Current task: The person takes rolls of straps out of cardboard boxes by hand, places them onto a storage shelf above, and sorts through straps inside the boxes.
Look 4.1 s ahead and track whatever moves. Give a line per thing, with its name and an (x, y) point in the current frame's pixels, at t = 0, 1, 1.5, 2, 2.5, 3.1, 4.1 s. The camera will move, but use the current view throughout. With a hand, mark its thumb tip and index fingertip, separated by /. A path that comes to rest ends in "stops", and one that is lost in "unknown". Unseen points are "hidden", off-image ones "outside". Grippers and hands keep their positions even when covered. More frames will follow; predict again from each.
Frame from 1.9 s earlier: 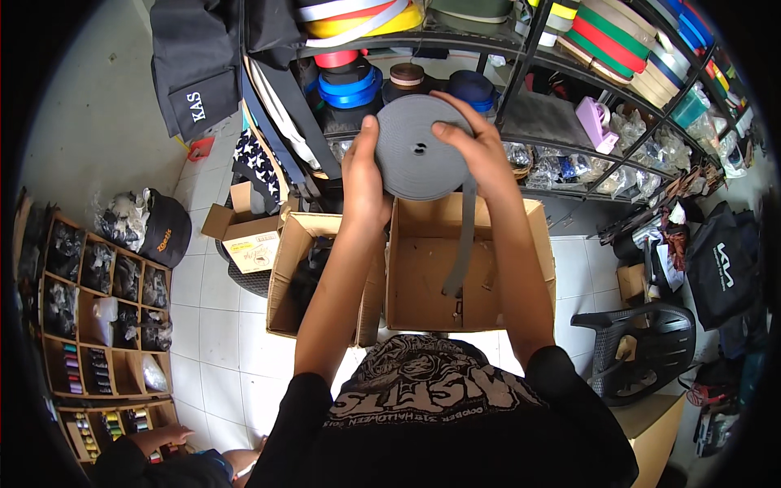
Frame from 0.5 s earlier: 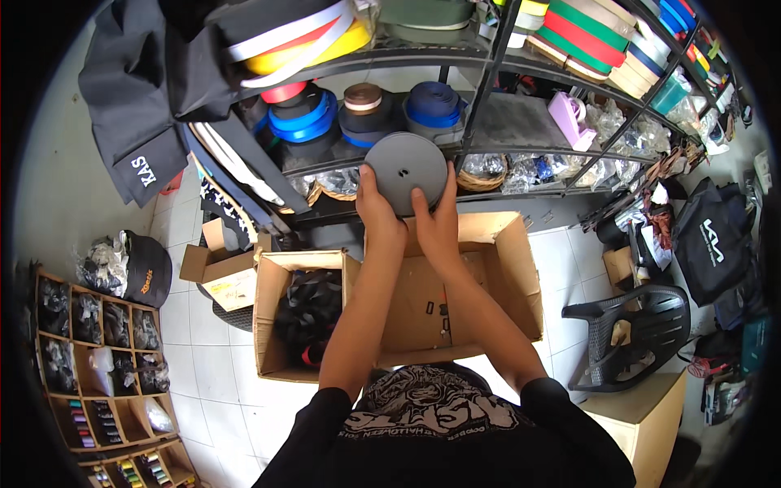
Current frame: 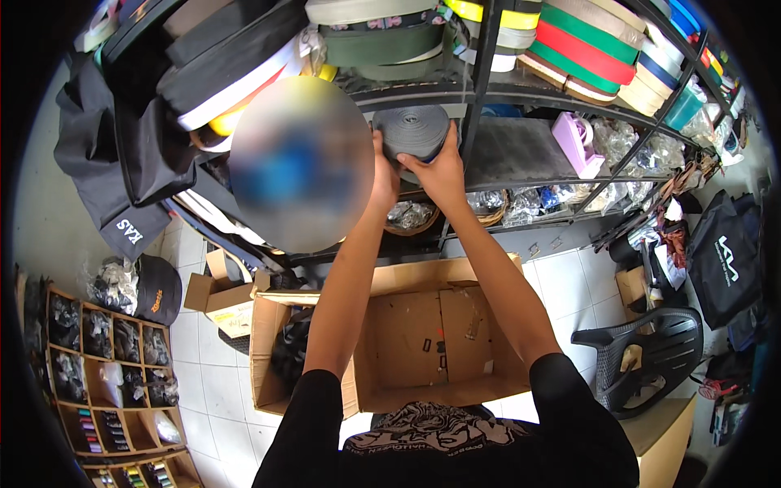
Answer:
red strap: (303, 389) (303, 389) (303, 389) (303, 389) (303, 389) hidden (331, 387)
left hand: (377, 131)/(374, 122) (403, 152)/(392, 139) (365, 290)/(373, 282) (303, 352)/(288, 346) (280, 341)/(272, 334) (272, 395)/(272, 392) (329, 381)/(316, 382)
right hand: (399, 159)/(453, 122) (413, 144)/(460, 121) (430, 186)/(453, 170) (373, 326)/(379, 306) (323, 353)/(319, 338) (317, 391)/(317, 388) (339, 385)/(342, 376)

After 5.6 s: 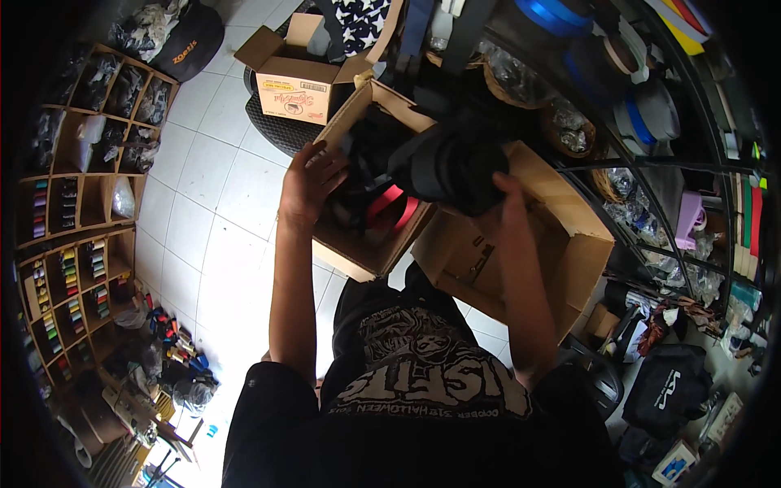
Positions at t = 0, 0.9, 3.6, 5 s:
large black strap roll: (437, 162) (659, 259) (586, 253) (563, 227)
bundle of narrow black straps: (481, 174) (670, 292) (593, 284) (549, 266)
left hand: (310, 145)/(329, 142) (485, 225)/(500, 212) (752, 263)/(756, 251) (563, 231)/(553, 216)
right hand: (499, 171)/(463, 154) (682, 307)/(662, 263) (598, 270)/(591, 256) (586, 272)/(570, 250)

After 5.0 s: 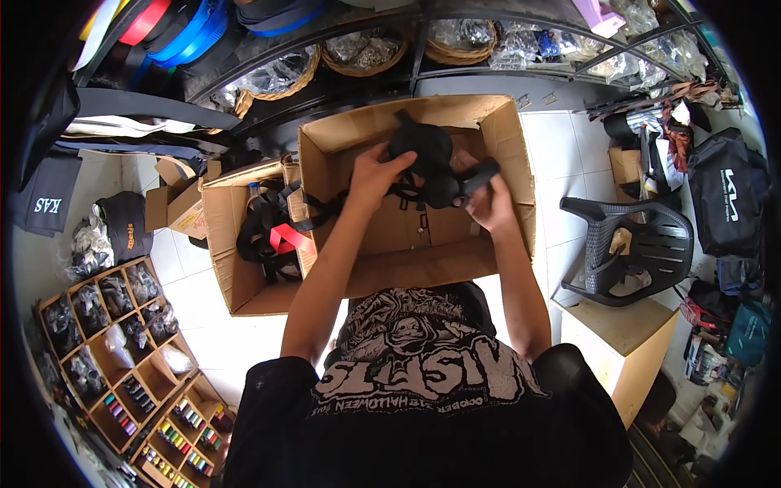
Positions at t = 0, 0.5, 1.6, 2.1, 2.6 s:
large black strap roll: (421, 146) (390, 132) (281, 228) (257, 267) (201, 266)
bundle of narrow black straps: (451, 190) (444, 213) (390, 294) stops
left hand: (415, 155)/(405, 145) (391, 145)/(376, 136) (236, 239)/(243, 194) (270, 309)/(230, 251) (139, 282)/(145, 209)
right hand: (492, 166)/(461, 156) (455, 210)/(460, 195) (312, 240)/(303, 198) (325, 254)/(358, 220) (249, 231)/(201, 163)

